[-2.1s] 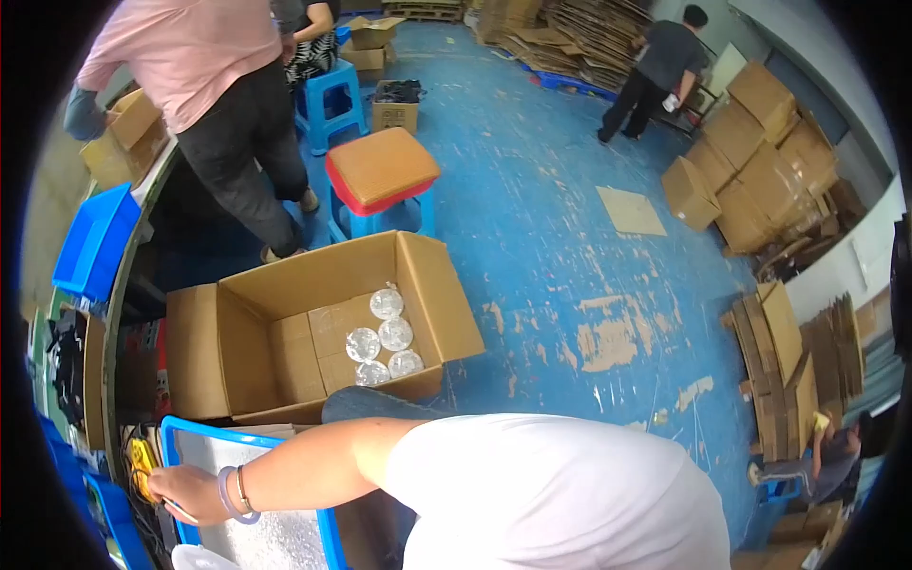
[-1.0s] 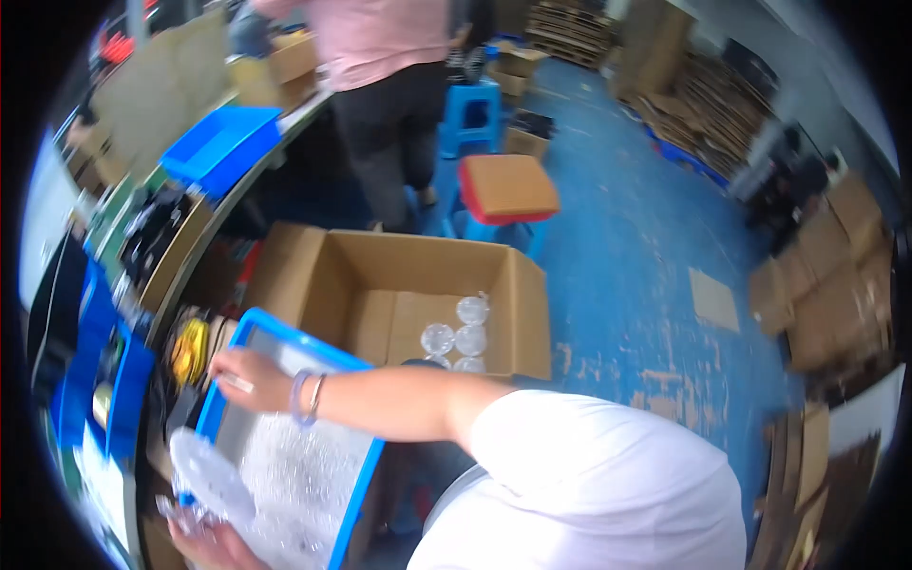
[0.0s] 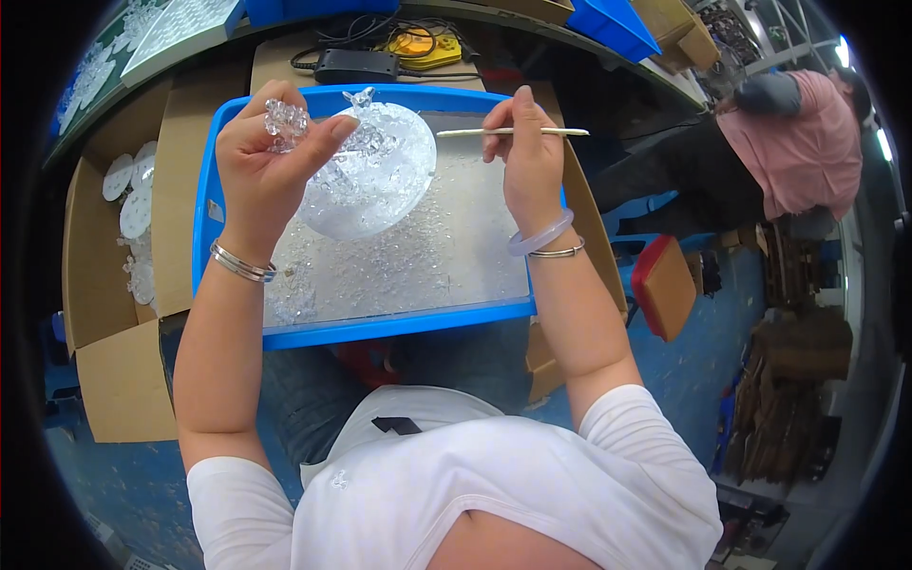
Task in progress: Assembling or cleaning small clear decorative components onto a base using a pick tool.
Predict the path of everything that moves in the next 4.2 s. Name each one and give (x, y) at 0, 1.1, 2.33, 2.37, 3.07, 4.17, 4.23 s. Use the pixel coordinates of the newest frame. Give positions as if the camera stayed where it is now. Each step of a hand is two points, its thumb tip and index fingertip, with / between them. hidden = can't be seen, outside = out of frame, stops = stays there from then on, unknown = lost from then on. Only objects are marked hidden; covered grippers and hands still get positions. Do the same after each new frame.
thin wooden pick: (513, 131) (491, 131) (489, 132) (490, 132) (512, 129) stops
clear ornament on round base: (349, 162) (368, 189) (372, 199) (372, 200) (384, 195) (396, 216) (395, 217)
left hand: (350, 128)/(318, 143) (378, 182)/(334, 178) unknown
right hand: (531, 95)/(494, 130) (496, 98)/(466, 131) (495, 96)/(470, 138) (495, 96)/(470, 137) (531, 89)/(499, 128) (523, 90)/(492, 134) (523, 90)/(489, 133)

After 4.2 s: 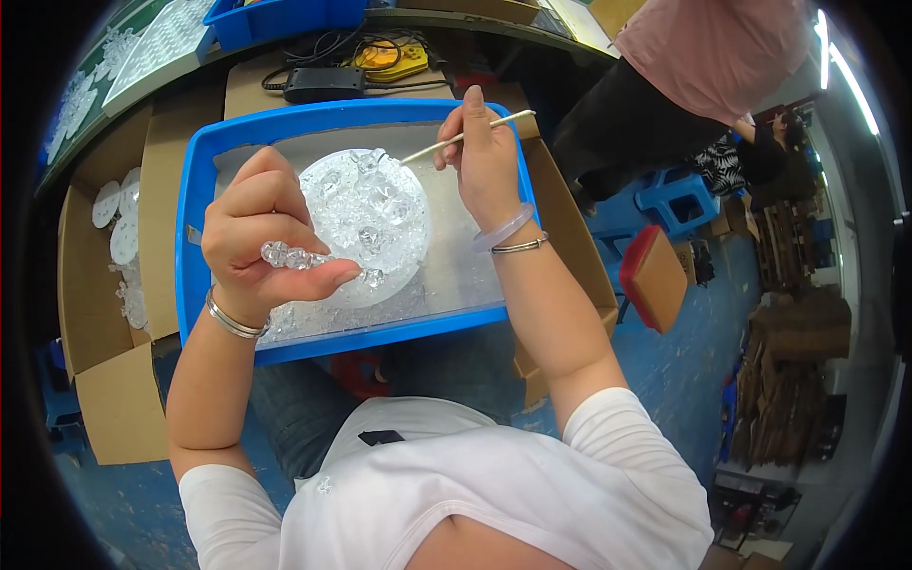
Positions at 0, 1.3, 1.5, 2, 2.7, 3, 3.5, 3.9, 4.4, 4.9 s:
thin wooden pick: (467, 137) (479, 139) (477, 135) (474, 139) (476, 138) (483, 131) (475, 142) (473, 148) (461, 152) (448, 160)
clear ornament on round base: (352, 231) (344, 222) (345, 216) (340, 220) (343, 223) (342, 224) (333, 217) (310, 193) stops
left hand: (356, 272)/(314, 249) (343, 254)/(300, 237) (343, 251)/(300, 233) (341, 253)/(297, 236) (339, 254)/(296, 237) (331, 253)/(297, 235) (330, 233)/(286, 226) (302, 174)/(258, 199) (317, 186)/(256, 202) (311, 177)/(277, 188)
right hand: (480, 92)/(451, 138) (489, 92)/(472, 143) (492, 91)/(468, 137) (487, 92)/(464, 143) (496, 92)/(466, 141) (509, 90)/(471, 133) (490, 91)/(464, 151) (489, 96)/(463, 154) (483, 97)/(450, 156) (459, 103)/(439, 166)

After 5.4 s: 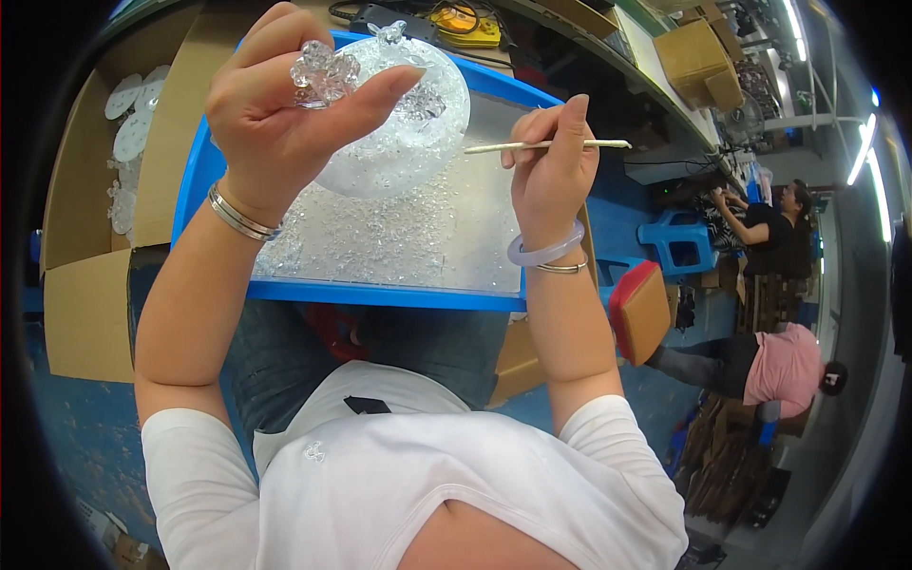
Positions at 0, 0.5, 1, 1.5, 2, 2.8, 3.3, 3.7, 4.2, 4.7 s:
thin wooden pick: (547, 145) (502, 151) (514, 151) (462, 178) (514, 156) (481, 154) (476, 182) (476, 146) (529, 127) (540, 126)
clear ornament on round base: (376, 110) (372, 111) (372, 110) (367, 99) (371, 99) (364, 95) (359, 81) (365, 72) (424, 104) (392, 56)
left hand: (384, 78)/(340, 93) (397, 83)/(343, 97) (391, 74)/(335, 93) (387, 67)/(333, 86) (394, 64)/(337, 85) (396, 61)/(344, 80) (375, 31)/(331, 61) (341, 9)/(303, 67) (420, 84)/(422, 46) (389, 47)/(389, 34)
right hand: (583, 105)/(529, 143) (527, 103)/(483, 156) (545, 105)/(497, 153) (469, 130)/(443, 184) (546, 117)/(491, 153) (491, 115)/(451, 156) (459, 145)/(446, 189) (458, 113)/(427, 118) (520, 94)/(491, 97) (564, 96)/(515, 114)

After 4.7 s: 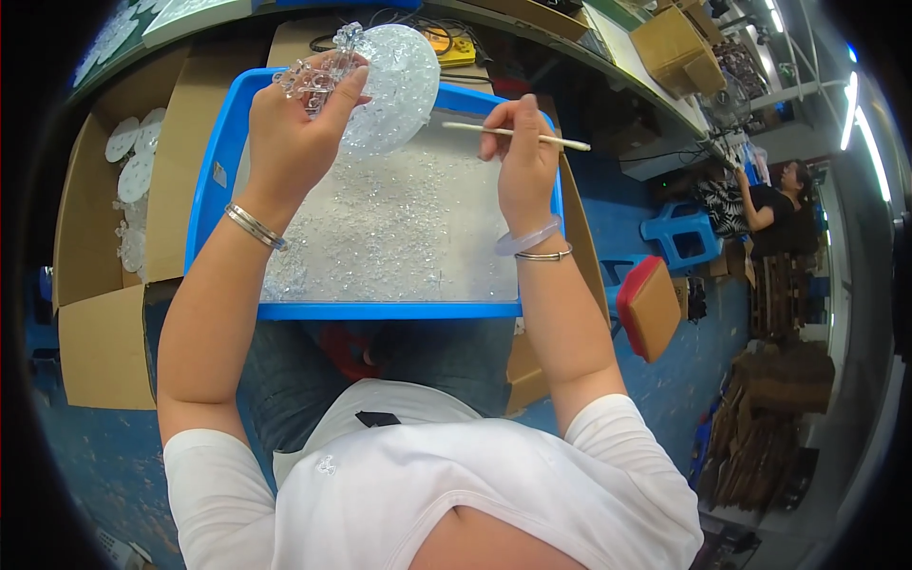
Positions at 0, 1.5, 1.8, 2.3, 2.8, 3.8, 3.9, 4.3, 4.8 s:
thin wooden pick: (516, 134) (504, 133) (509, 134) (507, 132) (498, 140) (439, 172) (441, 167) (497, 118) (548, 198)
clear ornament on round base: (368, 85) (366, 80) (365, 81) (366, 80) (363, 77) (366, 74) (361, 68) (330, 70) (219, 172)
left hand: (363, 78)/(364, 65) (361, 72)/(362, 60) (358, 71)/(359, 60) (357, 72)/(359, 60) (359, 76)/(357, 58) (357, 66)/(357, 48) (353, 64)/(354, 44) (296, 38)/(311, 40) (194, 147)/(207, 139)
right hand: (534, 102)/(492, 126) (524, 104)/(484, 123) (535, 105)/(492, 123) (534, 103)/(489, 121) (517, 112)/(478, 128) (404, 148)/(405, 163) (405, 151)/(409, 176) (487, 97)/(472, 114) (561, 179)/(551, 192)

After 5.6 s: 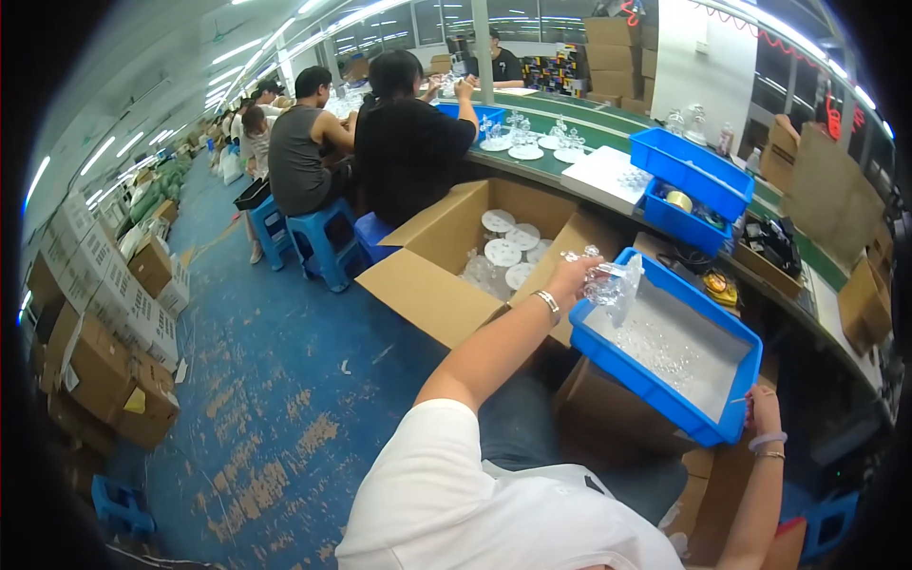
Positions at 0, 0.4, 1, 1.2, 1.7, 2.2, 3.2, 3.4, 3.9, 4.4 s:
thin wooden pick: (750, 405) (748, 376) (801, 419) (796, 482) (727, 535) (707, 533) hidden hidden hidden hidden
clear ornament on round base: (610, 285) (710, 325) (763, 429) (761, 487) (707, 524) (702, 520) (695, 508) (687, 513) (680, 519) (676, 520)
left hand: (602, 258)/(603, 263) (707, 343)/(707, 327) (779, 413)/(797, 399) (759, 420)/(768, 410) (725, 445)/(751, 426) (661, 376)/(668, 371) (616, 385)/(618, 380) (594, 431)/(595, 423) (592, 444)/(591, 436) (585, 440)/(585, 432)
right hand: (752, 386)/(748, 396) (745, 350)/(750, 337) (786, 421)/(791, 425) (783, 475)/(783, 484) (725, 522)/(720, 532) (706, 520)/(699, 531) (695, 516)/(688, 518) (692, 520)/(686, 522) (693, 520)/(686, 528) (695, 512)/(686, 519)

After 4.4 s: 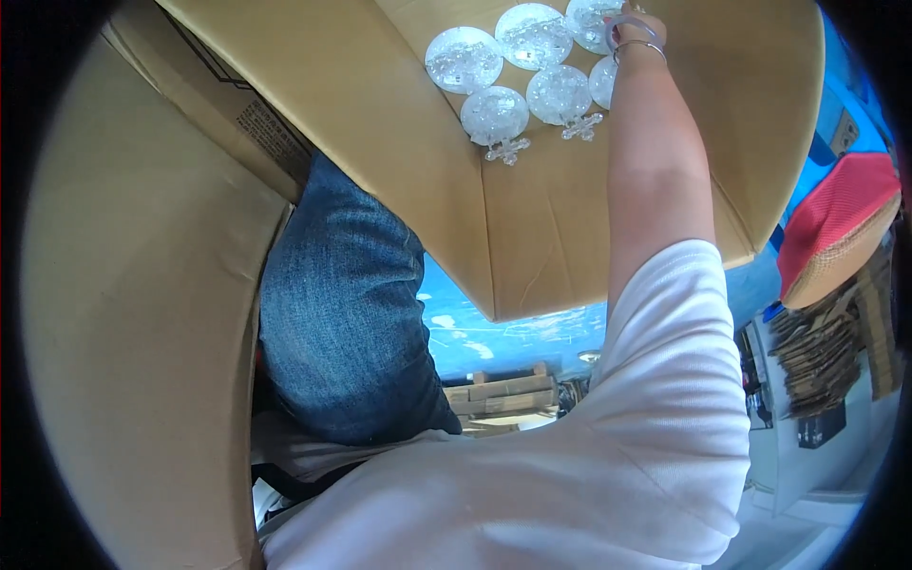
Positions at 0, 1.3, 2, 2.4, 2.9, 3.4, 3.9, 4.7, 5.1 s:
clear ornament on round base: (597, 21) (641, 54) hidden hidden hidden hidden hidden hidden hidden
left hand: (260, 499)/(249, 492) (157, 524)/(150, 531) (132, 500)/(110, 493) (109, 477)/(93, 467) unknown
right hand: (630, 1)/(620, 13) (519, 159)/(513, 157) unknown

